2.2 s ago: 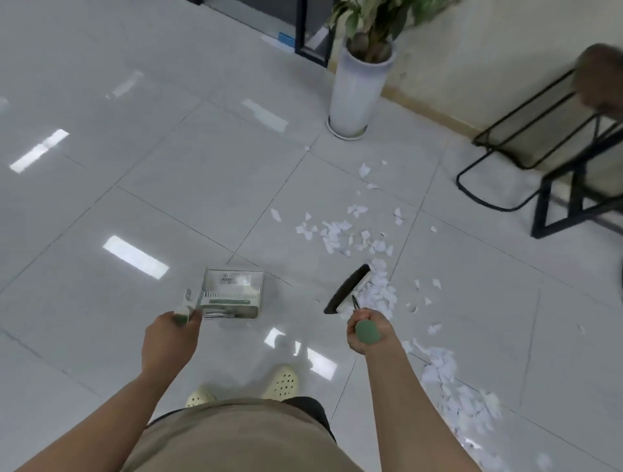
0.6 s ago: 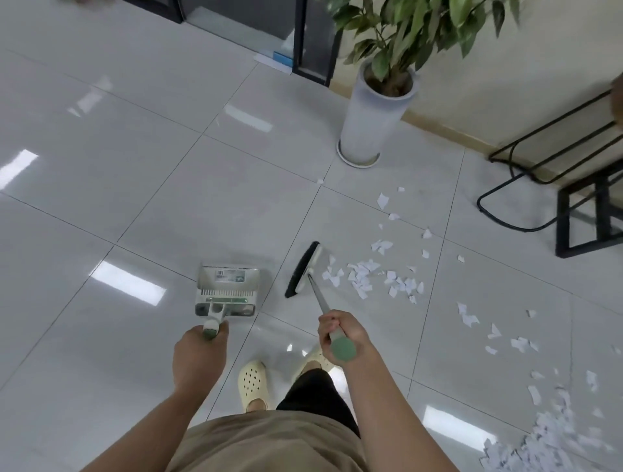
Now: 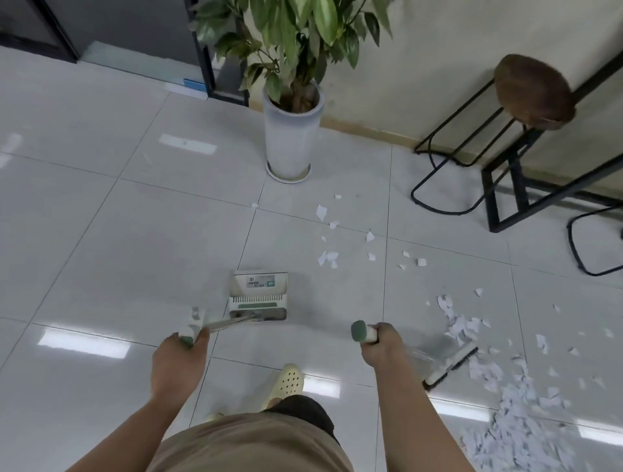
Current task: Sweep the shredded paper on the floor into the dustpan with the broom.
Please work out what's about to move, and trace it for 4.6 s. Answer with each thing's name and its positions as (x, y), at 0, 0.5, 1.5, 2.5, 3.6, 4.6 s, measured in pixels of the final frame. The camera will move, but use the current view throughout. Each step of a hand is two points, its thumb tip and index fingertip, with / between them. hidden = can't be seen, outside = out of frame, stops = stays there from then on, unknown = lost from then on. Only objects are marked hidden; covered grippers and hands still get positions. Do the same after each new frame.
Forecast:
broom with green-tipped handle: (445, 365) (331, 223) (164, 136) (335, 145) (388, 77) (449, 89)
white long-handled dustpan: (259, 296) (252, 240) (110, 178) (268, 154) (351, 111) (391, 113)
left hand: (204, 328)/(196, 358) (220, 274)/(212, 300) (110, 202)/(106, 219) (245, 170)/(239, 185) (328, 105)/(317, 112) (356, 103)/(348, 106)
right hand: (367, 331)/(373, 329) (291, 262)/(294, 263) (174, 161)/(182, 156) (309, 192)/(314, 187) (371, 109)/(381, 106) (427, 93)/(430, 100)

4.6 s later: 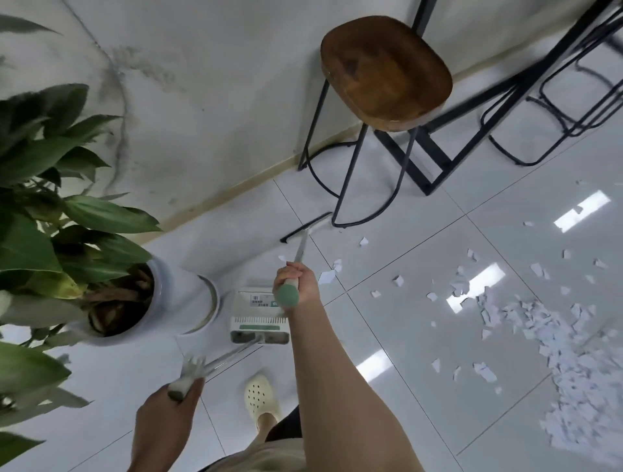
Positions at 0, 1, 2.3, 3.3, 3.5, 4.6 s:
broom with green-tipped handle: (308, 234) (241, 314) (568, 305) outside outside (591, 342)
white long-handled dustpan: (260, 316) (192, 352) (407, 282) (507, 303) (533, 297) (573, 255)
pile of shredded white paper: (576, 375) (576, 375) (576, 375) outside outside (607, 392)
left hand: (200, 377)/(194, 402) (158, 395)/(153, 423) (360, 306)/(350, 328) (449, 307)/(432, 326) (466, 301)/(450, 315) (524, 218)/(499, 214)
right hand: (283, 266)/(296, 273) (232, 348)/(244, 357) (482, 338)/(491, 335) (544, 375)/(544, 370) (585, 380)/(587, 379) (541, 276)/(558, 285)

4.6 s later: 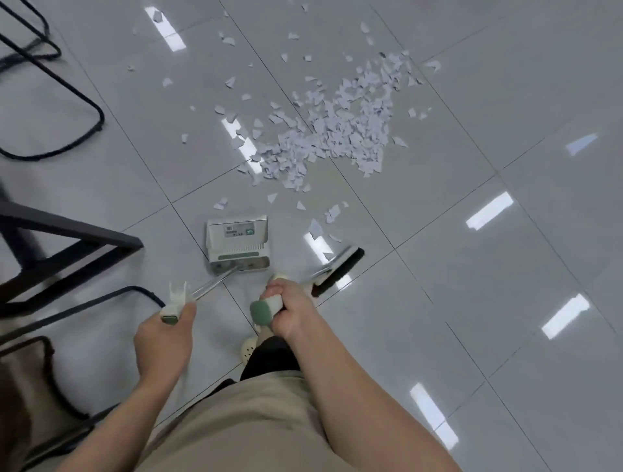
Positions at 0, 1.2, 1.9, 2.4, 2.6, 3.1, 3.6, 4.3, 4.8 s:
broom with green-tipped handle: (332, 269) (218, 140) outside (345, 1) (380, 34) outside outside (468, 6) outside
white long-handled dustpan: (237, 243) (173, 85) (97, 52) (260, 50) (302, 51) (260, 5) outside outside outside
pile of shredded white paper: (339, 128) (339, 128) (282, 1) outside outside outside outside outside outside
left hand: (190, 301)/(183, 334) (124, 115)/(114, 141) (87, 108)/(72, 121) (227, 71)/(226, 92) (258, 69)/(252, 86) (239, 32)/(235, 42) outside/(239, 9) (363, 9)/(355, 23) (353, 14)/(350, 32)
right hand: (265, 292)/(276, 289) (155, 133)/(160, 121) (178, 49)/(214, 69) (303, 28)/(317, 5) (336, 50)/(346, 33) (294, 34)/(311, 29) outside (454, 22)/(475, 15) (412, 21)/(426, 20)

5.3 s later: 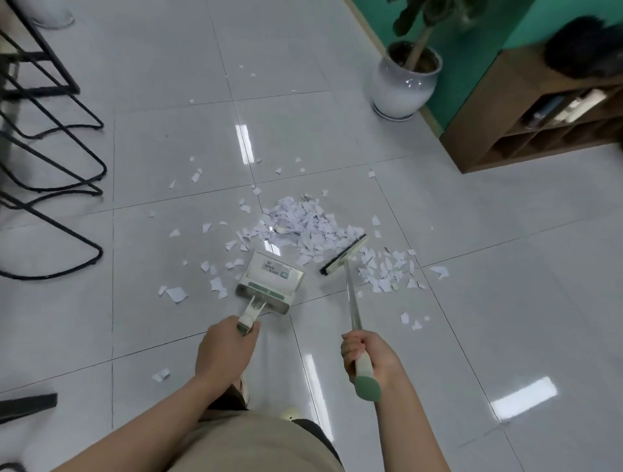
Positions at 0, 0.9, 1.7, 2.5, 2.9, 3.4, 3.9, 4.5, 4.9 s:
broom with green-tipped handle: (347, 260) (429, 314) (453, 197) (522, 274) (402, 191) (386, 146) (516, 211) (472, 165) (489, 126)
white long-handled dustpan: (270, 282) (350, 266) (379, 226) (442, 225) (368, 176) (338, 150) (435, 178) (460, 167) (446, 137)
pile of shredded white paper: (310, 230) (330, 211) (330, 211) (330, 211) (322, 193) (294, 225) (294, 225) (407, 156) (319, 202)
left hand: (254, 321)/(241, 347) (332, 265)/(321, 276) (360, 243)/(356, 256) (406, 222)/(395, 229) (364, 191)/(362, 200) (361, 182)/(360, 188) (424, 193)/(426, 196) (450, 178)/(453, 190) (452, 159)/(456, 166)
right hand: (341, 342)/(359, 341) (399, 353)/(406, 349) (435, 263)/(451, 258) (491, 305)/(495, 299) (410, 247)/(413, 242) (426, 215)/(427, 211) (519, 238)/(527, 230) (507, 208)/(515, 199) (498, 179)/(509, 170)

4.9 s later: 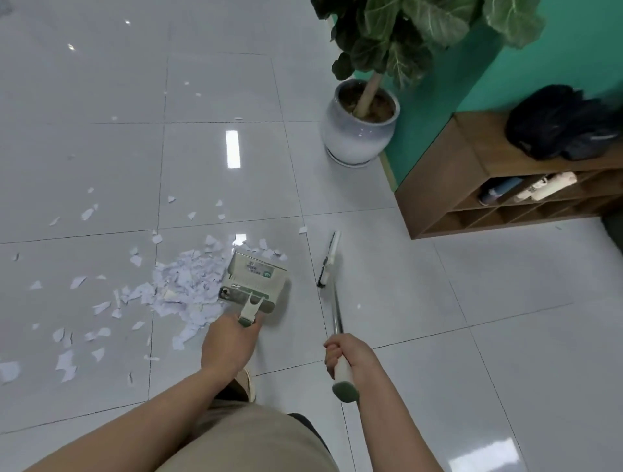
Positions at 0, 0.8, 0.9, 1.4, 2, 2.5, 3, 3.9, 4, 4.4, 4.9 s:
broom with green-tipped handle: (332, 265) (325, 247) (317, 220) (379, 183) (375, 204) (283, 139) (218, 127) (263, 214) (259, 198) (235, 166) (207, 323)
white long-handled dustpan: (254, 280) (284, 249) (277, 236) (296, 197) (317, 182) (240, 153) (198, 183) (302, 281) (297, 266) (275, 242) (264, 330)
pile of shredded white paper: (191, 282) (191, 282) (191, 282) (191, 282) (191, 282) (191, 282) (191, 282) (214, 257) (212, 245) (203, 185) (184, 177)
left hand: (260, 313)/(246, 336) (268, 247)/(253, 261) (268, 239)/(259, 253) (297, 212)/(300, 237) (299, 187)/(303, 208) (225, 178)/(231, 193) (206, 213)/(228, 223) (321, 298)/(347, 294) (317, 293)/(344, 289) (294, 290)/(319, 289) (270, 361)/(295, 360)
right hand: (326, 350)/(335, 347) (327, 309)/(337, 300) (326, 288)/(338, 282) (385, 226)/(398, 222) (371, 241)/(373, 234) (314, 170)/(327, 173) (288, 172)/(294, 159) (300, 196)/(298, 193) (297, 193)/(294, 189) (295, 194)/(289, 202) (274, 285)/(268, 272)

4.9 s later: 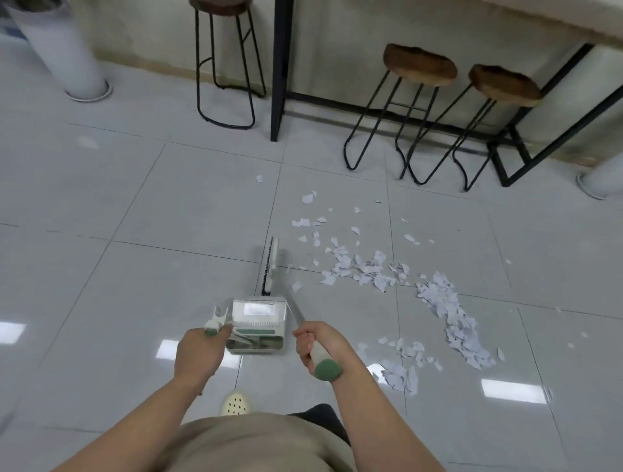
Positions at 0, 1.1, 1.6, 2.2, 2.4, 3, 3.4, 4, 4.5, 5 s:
broom with green-tipped handle: (274, 270) (428, 227) (306, 164) (343, 191) (372, 187) (366, 105) (291, 67) (291, 84) (393, 106) (398, 81)
white long-handled dustpan: (258, 324) (326, 241) (281, 199) (253, 177) (277, 170) (305, 135) (265, 107) (242, 79) (320, 81) (360, 84)
pile of shredded white paper: (443, 309) (443, 309) (443, 309) (443, 309) (443, 309) (443, 309) (443, 309) (443, 309) (431, 225) (452, 218)
left hand: (229, 324)/(221, 350) (289, 259)/(290, 284) (262, 214)/(266, 231) (249, 184)/(249, 197) (260, 177)/(258, 189) (275, 144)/(274, 158) (249, 116)/(252, 129) (240, 89)/(237, 94) (295, 80)/(290, 88) (341, 82)/(337, 89)
right hand: (296, 338)/(310, 332) (388, 256)/(389, 252) (321, 209)/(332, 204) (366, 209)/(365, 220) (380, 202)/(383, 199) (331, 110)/(340, 102) (295, 89)/(302, 86) (306, 101)/(309, 100) (369, 113)/(371, 114) (381, 101)/(389, 98)

